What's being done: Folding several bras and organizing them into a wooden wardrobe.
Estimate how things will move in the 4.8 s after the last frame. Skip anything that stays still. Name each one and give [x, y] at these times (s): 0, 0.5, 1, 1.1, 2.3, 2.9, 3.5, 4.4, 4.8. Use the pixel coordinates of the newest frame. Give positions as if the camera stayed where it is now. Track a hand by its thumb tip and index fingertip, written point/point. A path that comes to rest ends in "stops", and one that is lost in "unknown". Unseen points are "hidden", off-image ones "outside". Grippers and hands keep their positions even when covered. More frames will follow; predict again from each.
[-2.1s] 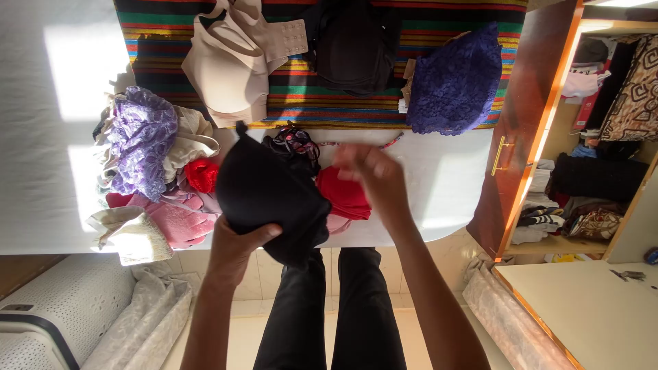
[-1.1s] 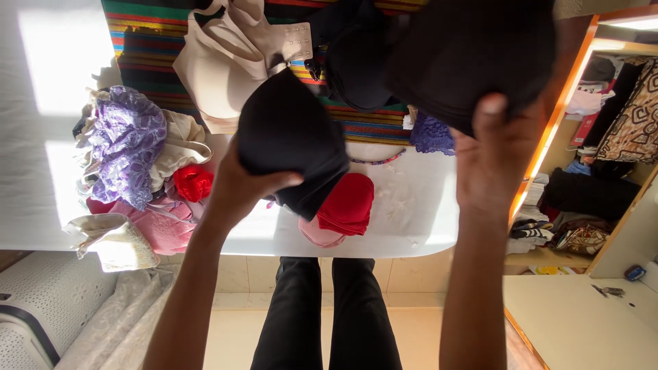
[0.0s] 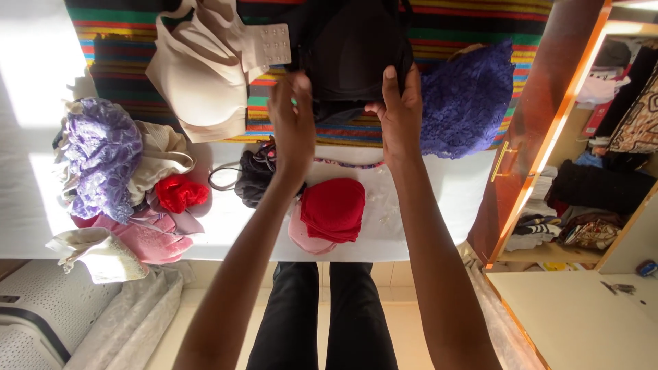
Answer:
brownish-black padded bra: [358, 51] [350, 62] [345, 65] stops
red bra: [333, 209] [333, 209] [333, 209] [333, 209] [399, 221] [392, 221] [354, 144] [343, 158] [332, 228]
light pink bra: [307, 238] [307, 238] [307, 238] [307, 238] [323, 242] [309, 256] [300, 247] [257, 241] [257, 241]
left hand: [308, 84]/[305, 75] [331, 113]/[318, 67] [333, 129]/[321, 81] [333, 128]/[318, 85] [326, 260]/[305, 243] [307, 260]/[304, 246] [295, 248]/[290, 239] [304, 206]/[284, 170] [316, 220]/[318, 196]
right hand: [389, 69]/[392, 50] [379, 88]/[382, 43] [382, 93]/[384, 43] [375, 97]/[381, 55] [407, 235]/[411, 214] [408, 239]/[407, 213] [327, 175]/[322, 142] [337, 190]/[359, 174] [345, 248]/[351, 251]

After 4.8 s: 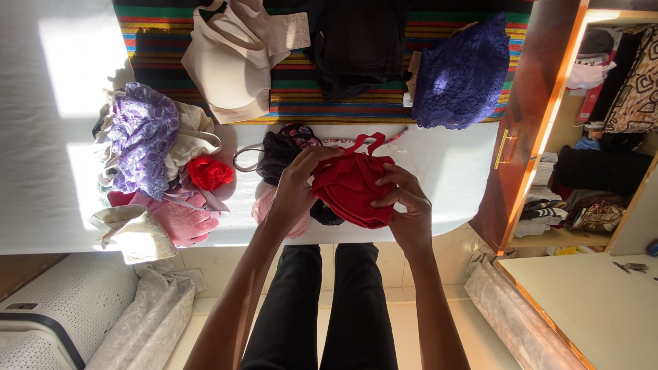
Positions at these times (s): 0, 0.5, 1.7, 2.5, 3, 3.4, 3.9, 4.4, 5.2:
red bra: [355, 187] [359, 132] [361, 128] [361, 128] [361, 128] [361, 128] [363, 124] [358, 158] [362, 155]
white bra: [333, 189] [333, 189] [356, 210] [368, 244] [400, 239] [373, 236] [337, 234] [354, 185] [354, 185]
left hand: [340, 179]/[342, 153] [351, 151]/[347, 134] [305, 216]/[330, 194] [334, 231]/[351, 226] [391, 247]/[379, 207] [367, 247]/[365, 235] [328, 240]/[328, 232] [354, 177]/[345, 165] [352, 162]/[346, 139]
right hand: [368, 207]/[374, 206] [408, 147]/[413, 126] [336, 250]/[337, 222] [402, 232]/[376, 210] [418, 248]/[407, 231] [400, 228]/[382, 222] [356, 136]/[394, 124] [351, 186]/[352, 177] [384, 165]/[376, 149]

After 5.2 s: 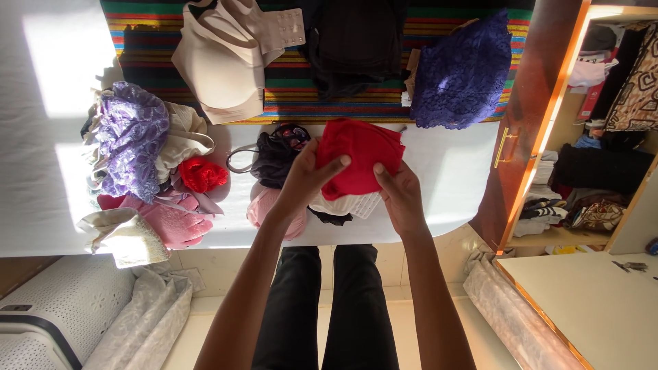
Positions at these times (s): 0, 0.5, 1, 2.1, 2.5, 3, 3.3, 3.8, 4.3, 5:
red bra: [359, 157] [365, 119] [367, 109] stops
white bra: [344, 206] [344, 206] [360, 184] [509, 258] [397, 212] [386, 114] [381, 125] [401, 201] [373, 153] [366, 159]
left hand: [348, 164]/[342, 140] [323, 147]/[309, 133] [365, 228]/[363, 202] [422, 266]/[426, 240] [328, 224]/[327, 202] [351, 125]/[345, 125] [346, 156]/[334, 145] [330, 218]/[339, 199] [341, 151]/[331, 151] [380, 188]/[371, 171]
right hand: [381, 167]/[373, 150] [376, 116]/[378, 110] [364, 197]/[365, 192] [465, 255]/[422, 215] [367, 239]/[356, 212] [388, 124]/[386, 122] [402, 114]/[385, 113] [430, 163]/[381, 186] [415, 202]/[422, 194] [452, 204]/[457, 194]

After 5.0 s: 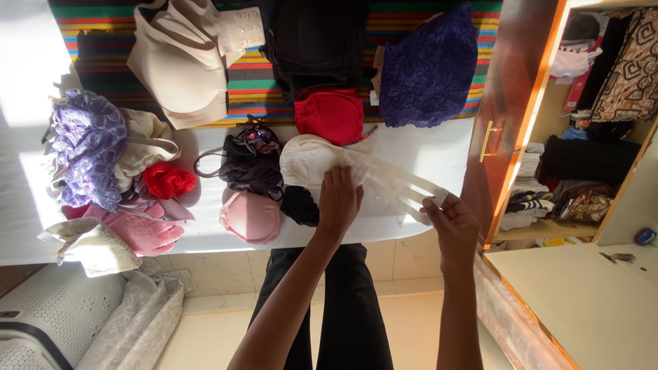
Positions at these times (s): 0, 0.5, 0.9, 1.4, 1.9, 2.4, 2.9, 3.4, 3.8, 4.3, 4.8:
light pink bra: [250, 216] [250, 216] [250, 216] [250, 216] [250, 216] [250, 216] [250, 216] [250, 216] [250, 216] [250, 216] [252, 230]
white bra: [321, 164] [318, 189] [262, 184] [266, 171] [296, 160] [316, 161] [334, 160] [332, 118] [334, 109] [292, 125] [292, 125]
left hand: [358, 187]/[348, 170] [268, 206]/[262, 205] [239, 206]/[234, 216] [274, 203]/[269, 194] [304, 171]/[279, 146] [311, 166]/[273, 146] [337, 175]/[323, 166] [321, 119]/[310, 111] [303, 108]/[306, 122] [233, 192]/[219, 186] [246, 226]/[248, 217]
right hand: [428, 203]/[434, 193] [384, 217]/[390, 210] [291, 163]/[298, 158] [305, 170]/[294, 164] [337, 157]/[350, 150] [343, 161]/[373, 148] [339, 172]/[357, 154] [351, 121]/[350, 123] [371, 102]/[363, 119] [367, 122]/[374, 115] [270, 213]/[278, 196]

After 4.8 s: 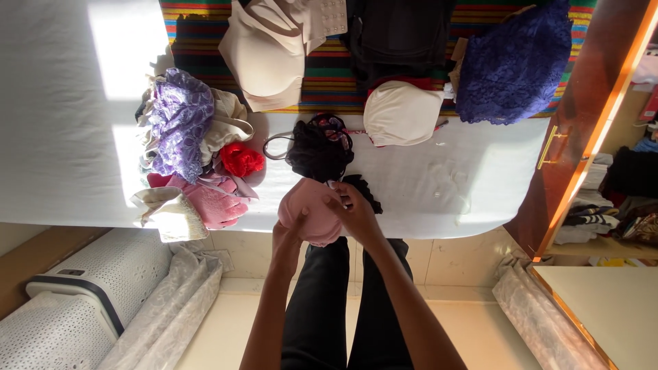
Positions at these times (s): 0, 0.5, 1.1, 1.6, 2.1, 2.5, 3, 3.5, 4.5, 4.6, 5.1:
light pink bra: [313, 212] [360, 207] [404, 113] [400, 112] [392, 118] stops
small black fabric piece: [362, 192] [362, 192] [362, 192] [362, 192] [340, 202] [318, 226] [337, 109] hidden hidden hidden hidden
clear plastic bra straps: [442, 182] [442, 182] [442, 182] [442, 182] [442, 182] [442, 182] [442, 182] [442, 182] [354, 234] [347, 220] [334, 211]
left hand: [303, 209]/[301, 202] [346, 225]/[335, 186] [394, 116]/[378, 105] [369, 113]/[361, 106] [338, 206]/[337, 199] [307, 212]/[319, 219] [271, 201]/[283, 190] [280, 206]/[291, 198] [346, 208]/[360, 203] [333, 202]/[348, 197] [326, 209]/[339, 197]
right hand: [326, 199]/[332, 184] [390, 213]/[381, 193] [424, 112]/[425, 111] [428, 103]/[437, 85] [346, 215]/[351, 204] [338, 225]/[342, 215] [385, 77]/[369, 70] [415, 194]/[418, 185] [348, 256]/[344, 255] [354, 253]/[348, 252] [328, 241]/[325, 210]

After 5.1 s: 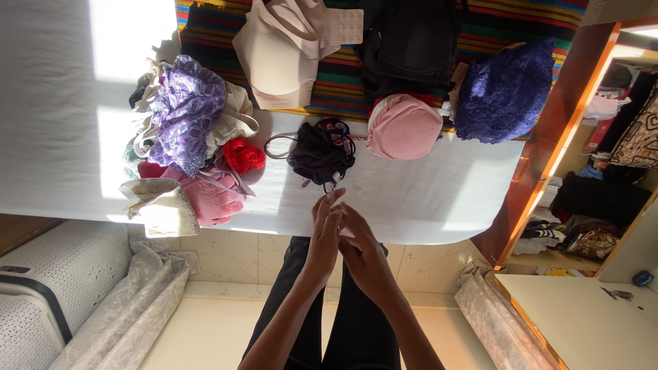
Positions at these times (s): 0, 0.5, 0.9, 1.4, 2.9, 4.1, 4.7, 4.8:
clear plastic bra straps: [338, 211] [377, 28] hidden hidden hidden hidden hidden hidden
black strappy underwear: [322, 152] [322, 152] [322, 152] [320, 155] outside outside outside outside
left hand: [336, 208]/[347, 197] [301, 185]/[311, 168] [291, 188]/[301, 175] [310, 204]/[312, 188] outside [355, 314]/[391, 283] outside unknown
right hand: [338, 239]/[337, 209] [398, 32]/[400, 19] outside [331, 190]/[338, 185] outside outside outside outside

